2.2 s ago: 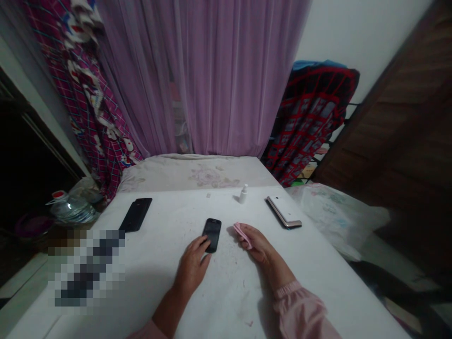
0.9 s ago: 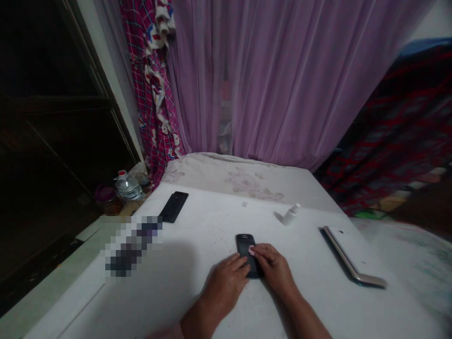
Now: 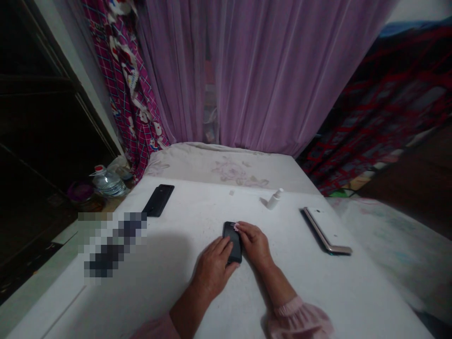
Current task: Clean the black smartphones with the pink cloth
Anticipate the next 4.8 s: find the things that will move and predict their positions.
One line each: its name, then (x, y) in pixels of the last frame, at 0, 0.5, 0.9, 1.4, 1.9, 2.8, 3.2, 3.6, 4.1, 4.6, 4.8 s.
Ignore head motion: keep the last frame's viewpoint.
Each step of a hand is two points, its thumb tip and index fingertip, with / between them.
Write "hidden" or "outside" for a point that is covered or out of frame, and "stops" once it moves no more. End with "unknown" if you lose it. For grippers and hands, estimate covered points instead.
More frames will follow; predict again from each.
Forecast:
pink cloth: (236, 227) (235, 224) (235, 237) (231, 224) (228, 221) (224, 232) (227, 229) (230, 223) (235, 229) (237, 237) (236, 232)
right hand: (240, 231)/(234, 228) (238, 225)/(233, 222) (239, 240)/(232, 236) (235, 226)/(229, 224) (231, 222)/(227, 220) (229, 231)/(223, 229) (231, 230)/(225, 229) (233, 224)/(229, 222) (238, 231)/(234, 228) (240, 238)/(235, 234) (240, 234)/(234, 232)

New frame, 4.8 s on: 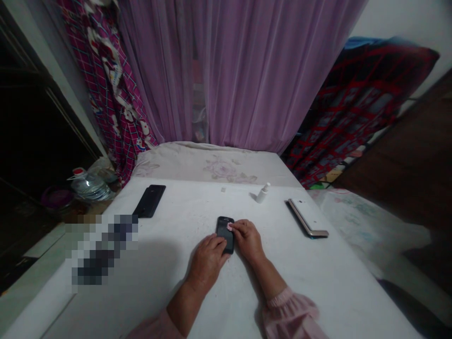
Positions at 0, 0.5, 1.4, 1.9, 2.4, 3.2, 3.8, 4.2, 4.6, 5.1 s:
pink cloth: (230, 226) (229, 229) (228, 220) (228, 228) (226, 229) (221, 220) (218, 219) (230, 224) (231, 232) (229, 231)
left hand: (225, 252)/(229, 243) (226, 252)/(229, 243) (226, 252)/(229, 243) (226, 253)/(229, 243) (227, 251)/(229, 244) (225, 254)/(229, 245) (226, 253)/(229, 244) (219, 256)/(221, 240) (211, 244)/(212, 230) (210, 246)/(211, 231)
right hand: (233, 228)/(227, 226) (234, 231)/(227, 229) (231, 222)/(226, 221) (232, 229)/(226, 228) (230, 229)/(224, 229) (225, 221)/(219, 220) (221, 219)/(216, 219) (232, 224)/(227, 223) (233, 231)/(226, 230) (232, 231)/(226, 230)

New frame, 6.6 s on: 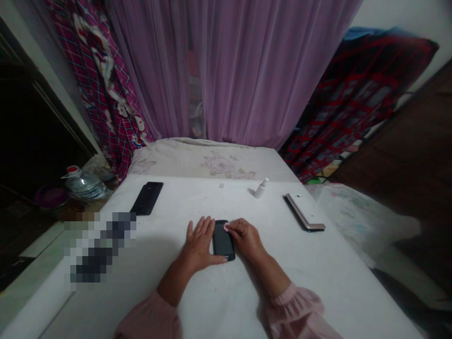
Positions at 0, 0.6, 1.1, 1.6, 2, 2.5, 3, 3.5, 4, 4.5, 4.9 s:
pink cloth: (226, 227) (226, 226) (222, 222) (223, 225) (226, 239) (225, 223) (224, 222) (227, 233) (225, 221) (230, 234) (223, 221)
right hand: (228, 230)/(223, 229) (228, 228)/(223, 228) (224, 224)/(220, 223) (225, 227)/(220, 226) (228, 238)/(223, 238) (227, 225)/(223, 224) (227, 224)/(223, 222) (229, 235)/(224, 235) (227, 221)/(223, 221) (233, 236)/(227, 235) (226, 223)/(221, 221)

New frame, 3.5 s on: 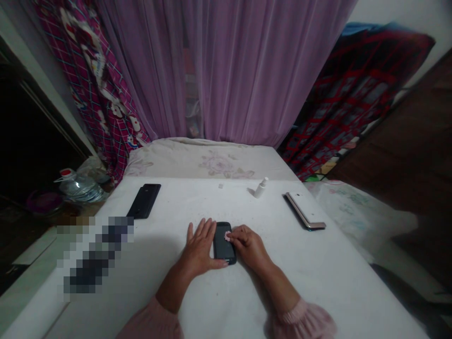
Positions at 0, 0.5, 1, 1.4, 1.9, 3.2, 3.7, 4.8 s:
small black smartphone: (225, 242) (223, 240) (218, 236) stops
pink cloth: (227, 235) (226, 222) (231, 236) (223, 223) (223, 224) (224, 225) (227, 229) (230, 239)
left hand: (224, 262)/(217, 223) (228, 261)/(215, 231) (214, 244)/(211, 226) stops
right hand: (230, 237)/(224, 237) (228, 222)/(224, 222) (234, 238)/(228, 237) (226, 225)/(221, 223) (226, 225)/(221, 224) (227, 226)/(222, 224) (230, 231)/(224, 231) (234, 240)/(227, 240)

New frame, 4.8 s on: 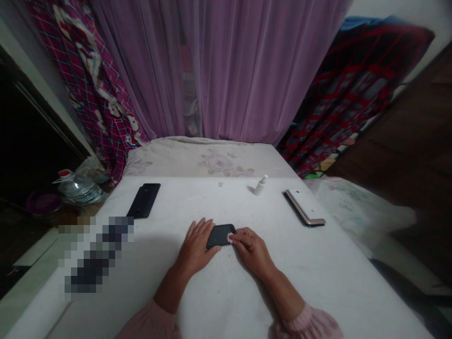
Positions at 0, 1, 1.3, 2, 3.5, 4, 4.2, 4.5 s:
small black smartphone: (220, 235) (220, 235) (221, 226) (225, 224) (225, 223) (226, 225) (227, 228) (228, 237)
pink cloth: (230, 237) (225, 225) (231, 235) (228, 226) (227, 223) (227, 210) (226, 212) (230, 223)
left hand: (216, 245)/(216, 225) (215, 244)/(216, 224) (209, 233)/(206, 216) (215, 237)/(223, 226) (220, 236)/(223, 226) (224, 240)/(225, 228) (226, 244)/(226, 229) (229, 255)/(226, 237)
right hand: (234, 238)/(227, 238) (229, 225)/(224, 224) (234, 235)/(228, 235) (231, 228)/(225, 225) (231, 224)/(225, 222) (229, 209)/(225, 209) (230, 212)/(224, 210) (234, 225)/(227, 222)

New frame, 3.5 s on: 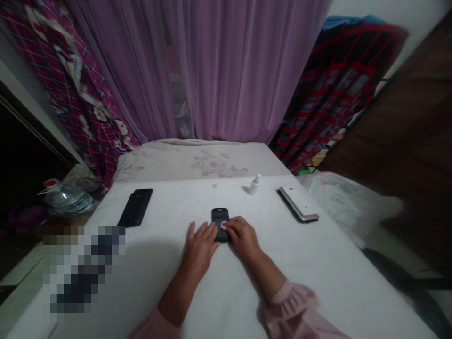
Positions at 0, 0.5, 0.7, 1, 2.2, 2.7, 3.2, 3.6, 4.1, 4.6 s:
small black smartphone: (221, 225) (222, 227) (223, 231) (224, 240) (225, 247) (223, 231) (223, 231) (223, 230) (217, 231) (217, 230)
pink cloth: (223, 225) (222, 212) (222, 214) (225, 226) (226, 226) (228, 236) (226, 218) (225, 220) (228, 223) (221, 217)
left hand: (216, 239)/(219, 229) (221, 243)/(221, 231) (222, 247)/(222, 232) (226, 258)/(223, 240) (226, 265)/(225, 243) (225, 249)/(222, 229) (225, 248)/(223, 228) (225, 247)/(223, 227) (225, 244)/(216, 224) (214, 239)/(215, 221)
right hand: (227, 226)/(221, 225) (224, 211)/(220, 211) (225, 214)/(220, 213) (230, 227)/(223, 224) (230, 225)/(225, 224) (232, 235)/(227, 237) (228, 219)/(223, 219) (228, 220)/(224, 220) (230, 222)/(226, 223) (223, 217)/(219, 218)

